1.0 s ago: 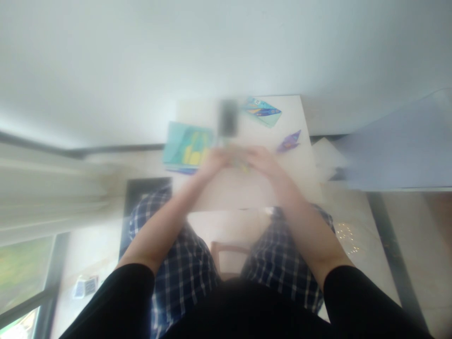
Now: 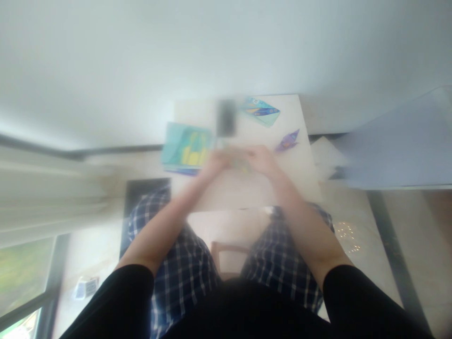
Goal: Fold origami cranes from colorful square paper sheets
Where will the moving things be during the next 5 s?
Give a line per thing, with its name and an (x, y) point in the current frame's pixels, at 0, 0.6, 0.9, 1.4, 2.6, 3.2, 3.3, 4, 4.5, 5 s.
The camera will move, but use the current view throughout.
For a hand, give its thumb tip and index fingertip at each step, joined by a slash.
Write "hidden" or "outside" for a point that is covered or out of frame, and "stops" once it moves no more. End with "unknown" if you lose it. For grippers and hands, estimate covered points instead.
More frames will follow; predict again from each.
left hand: (236, 155)/(235, 156) (229, 145)/(226, 157) (229, 145)/(226, 157) (230, 147)/(224, 157) (226, 142)/(224, 154) (217, 135)/(228, 137) (217, 134)/(227, 136) (221, 136)/(228, 139) (223, 137)/(230, 132) (225, 138)/(229, 133)
right hand: (236, 153)/(240, 159) (231, 156)/(233, 162) (231, 154)/(231, 160) (233, 157)/(230, 161) (225, 160)/(228, 171) (231, 154)/(231, 170) (231, 154)/(231, 171) (227, 158)/(230, 171) stops

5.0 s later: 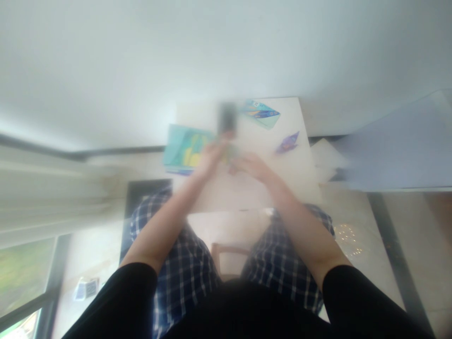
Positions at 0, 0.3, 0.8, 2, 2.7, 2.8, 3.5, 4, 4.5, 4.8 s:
teal and yellow folded origami paper: (230, 154) (228, 153) (228, 153) (228, 153) (229, 154) (231, 156) (233, 151) (232, 144) (232, 146) (233, 150)
left hand: (225, 140)/(229, 135) (218, 137)/(230, 132) (220, 139)/(229, 136) (218, 140)/(229, 136) (220, 142)/(228, 139) (219, 142)/(228, 139) (230, 148)/(232, 154) (231, 148)/(229, 144) (231, 150)/(228, 151) (230, 150)/(227, 152)
right hand: (229, 159)/(231, 170) (230, 159)/(232, 171) (229, 159)/(232, 172) (229, 159)/(231, 171) (229, 159)/(230, 170) (229, 155)/(229, 168) (236, 145)/(230, 156) (235, 151)/(230, 150) (236, 148)/(237, 146) (241, 147)/(239, 144)

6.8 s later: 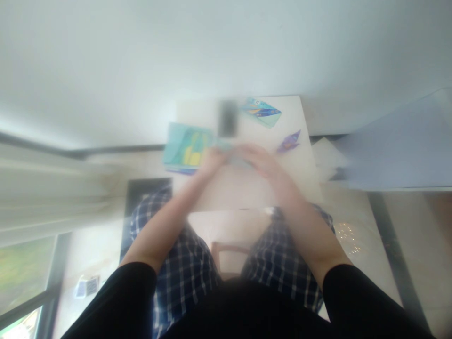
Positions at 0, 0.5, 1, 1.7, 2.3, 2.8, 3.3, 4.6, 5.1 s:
left hand: (232, 152)/(226, 160) (233, 151)/(225, 160) (231, 149)/(223, 161) (232, 150)/(225, 159) (232, 149)/(224, 159) (230, 147)/(229, 149) (228, 151)/(227, 147) (235, 156)/(230, 153) (232, 150)/(230, 147)

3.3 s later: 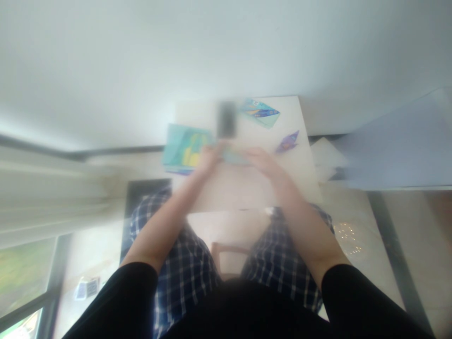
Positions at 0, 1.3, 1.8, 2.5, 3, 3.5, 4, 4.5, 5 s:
teal and yellow folded origami paper: (232, 156) (233, 151) (234, 147) (238, 147) (233, 145) (231, 144) (230, 147) stops
left hand: (228, 151)/(226, 148) (234, 157)/(230, 154) (231, 151)/(229, 148) (233, 155)/(230, 155) (235, 154)/(233, 153) (233, 151)/(229, 152) stops
right hand: (237, 152)/(234, 154) (239, 150)/(237, 151) (238, 149)/(237, 150) (240, 152)/(242, 154) (238, 148)/(238, 148) (240, 146)/(240, 142) (243, 150)/(239, 151) (240, 156)/(233, 153) (239, 147)/(237, 145)

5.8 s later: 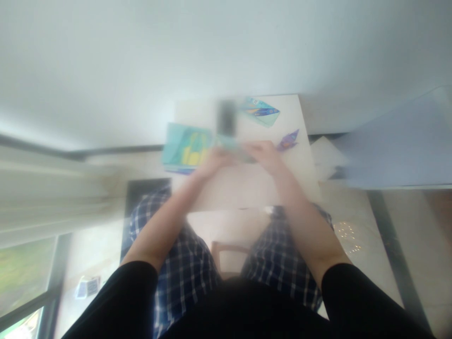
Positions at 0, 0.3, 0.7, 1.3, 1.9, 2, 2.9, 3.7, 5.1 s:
left hand: (236, 157)/(234, 156) (234, 152)/(230, 143) (232, 150)/(231, 149) (232, 153)/(231, 153) (231, 153)/(232, 153) (232, 153)/(232, 154) (233, 155)/(230, 152) (233, 150)/(230, 154) (230, 149)/(231, 146)
right hand: (242, 147)/(239, 147) (241, 147)/(240, 148) (239, 150)/(239, 150) (238, 155)/(239, 154) (238, 154)/(240, 156) (239, 154)/(240, 155) (240, 151)/(239, 152) (241, 140)/(238, 151) (235, 150)/(240, 161)

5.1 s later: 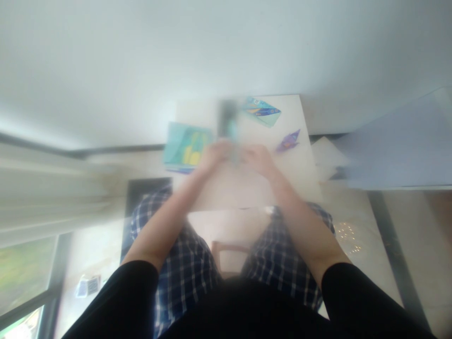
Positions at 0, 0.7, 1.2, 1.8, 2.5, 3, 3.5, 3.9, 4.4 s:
right hand: (236, 149)/(241, 161) (242, 145)/(244, 153) (239, 148)/(237, 149) (237, 151)/(236, 147) (239, 148)/(243, 145) (239, 146)/(241, 148) (239, 146)/(240, 147) (236, 150)/(234, 147) (237, 153)/(234, 147)

